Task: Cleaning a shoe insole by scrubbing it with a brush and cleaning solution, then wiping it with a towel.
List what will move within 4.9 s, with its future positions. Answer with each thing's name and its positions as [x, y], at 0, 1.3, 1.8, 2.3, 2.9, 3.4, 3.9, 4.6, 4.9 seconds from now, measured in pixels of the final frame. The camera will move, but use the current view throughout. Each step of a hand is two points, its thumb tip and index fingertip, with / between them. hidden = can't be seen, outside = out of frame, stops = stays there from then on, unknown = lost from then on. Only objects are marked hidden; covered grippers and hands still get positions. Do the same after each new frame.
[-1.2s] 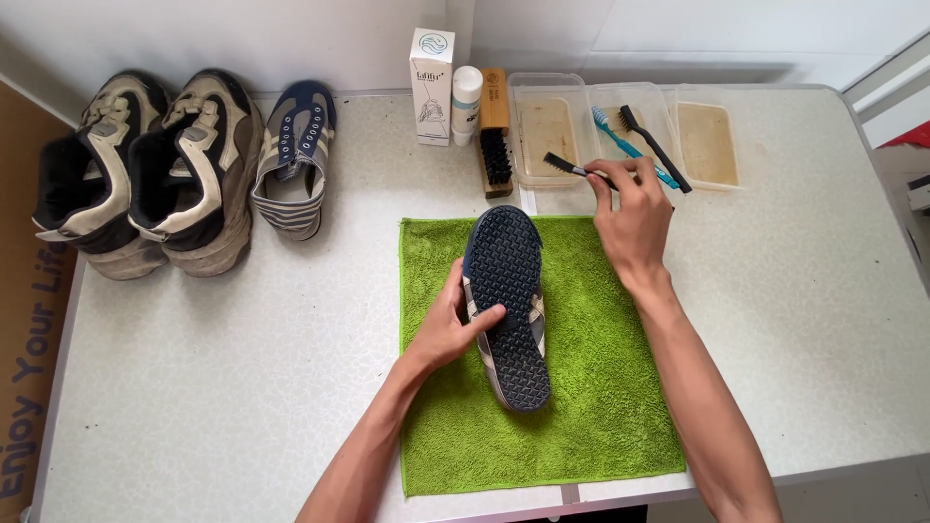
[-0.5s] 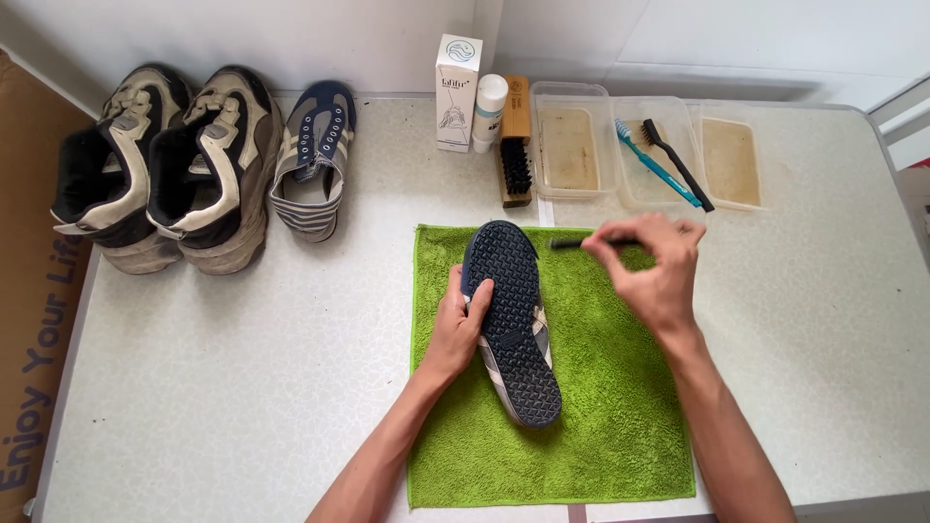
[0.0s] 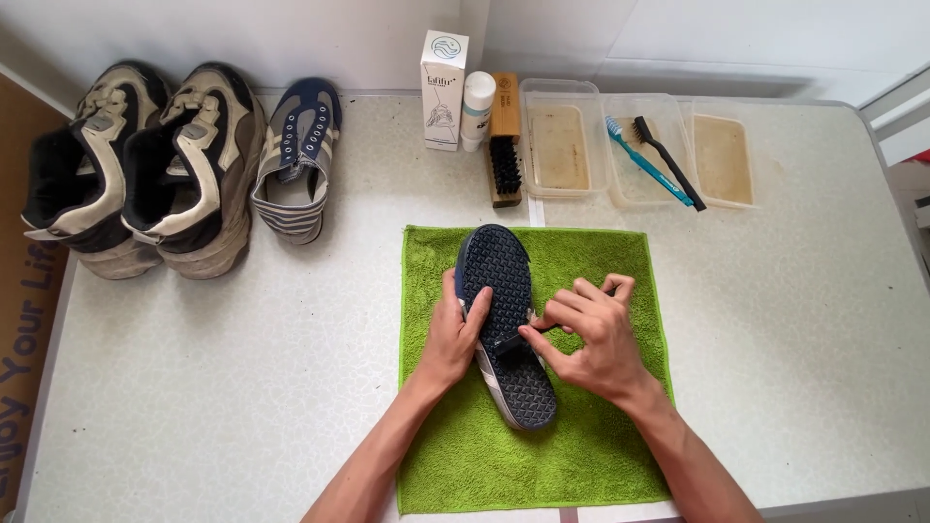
right hand: [522, 328]/[539, 333] [524, 321]/[538, 327] [521, 322]/[537, 328] [533, 316]/[550, 323] [519, 323]/[537, 330] [517, 336]/[536, 342] [538, 315]/[557, 319] [510, 339]/[532, 349] [535, 316]/[556, 329]

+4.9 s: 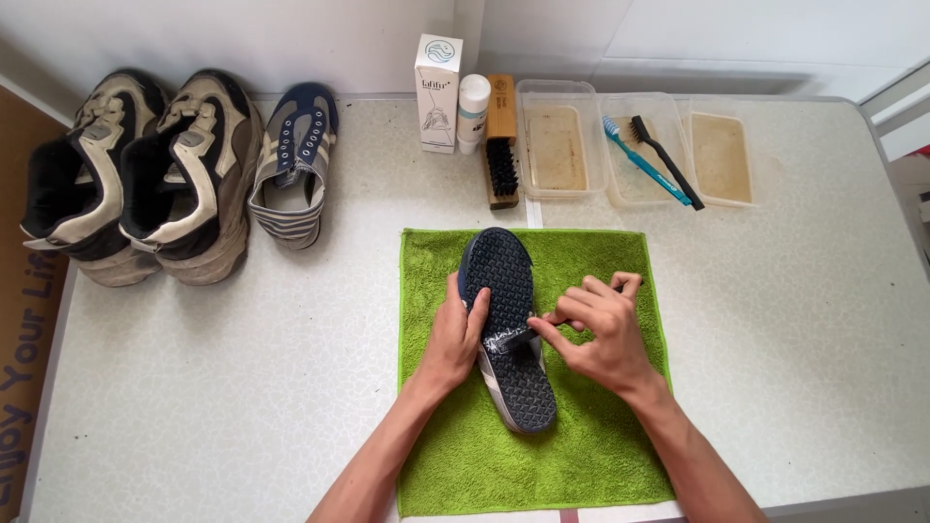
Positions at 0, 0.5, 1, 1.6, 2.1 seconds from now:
right hand: [533, 319]/[554, 332] [511, 338]/[536, 339] [522, 319]/[552, 334] [538, 293]/[564, 326] [542, 304]/[551, 333]

